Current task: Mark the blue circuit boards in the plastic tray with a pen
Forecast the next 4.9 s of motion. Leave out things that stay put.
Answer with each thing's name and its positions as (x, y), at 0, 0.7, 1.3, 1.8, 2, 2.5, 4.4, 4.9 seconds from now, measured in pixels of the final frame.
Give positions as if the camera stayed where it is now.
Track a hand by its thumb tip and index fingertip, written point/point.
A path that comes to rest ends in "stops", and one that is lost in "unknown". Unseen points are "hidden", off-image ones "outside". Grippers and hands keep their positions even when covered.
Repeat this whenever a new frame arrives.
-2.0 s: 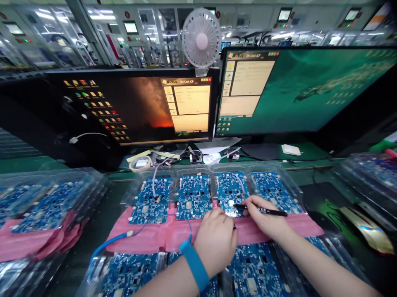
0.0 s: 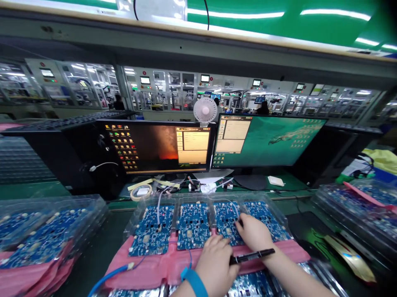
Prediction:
black marker pen: (252, 257) (251, 253) (252, 255) (252, 255) (253, 255) (253, 255) (258, 285) outside
thin white cable: (233, 204) (256, 199) (258, 204) (257, 204) (258, 204) (257, 204) (253, 211) (253, 211)
left hand: (239, 267)/(236, 258) (238, 261)/(237, 252) (238, 262)/(236, 254) (238, 263)/(237, 255) (238, 264)/(236, 254) (239, 262)/(236, 255) outside/(247, 280) outside
right hand: (239, 222)/(241, 224) (276, 211)/(280, 217) (275, 215)/(281, 223) (275, 215)/(281, 223) (275, 215)/(280, 223) (272, 218)/(277, 223) unknown

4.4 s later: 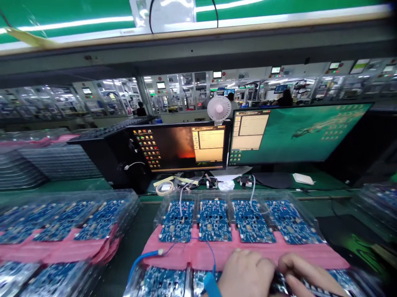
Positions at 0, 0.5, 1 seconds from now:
black marker pen: (280, 279) (255, 286) (224, 296)
left hand: outside/(268, 273) outside outside/(186, 291)

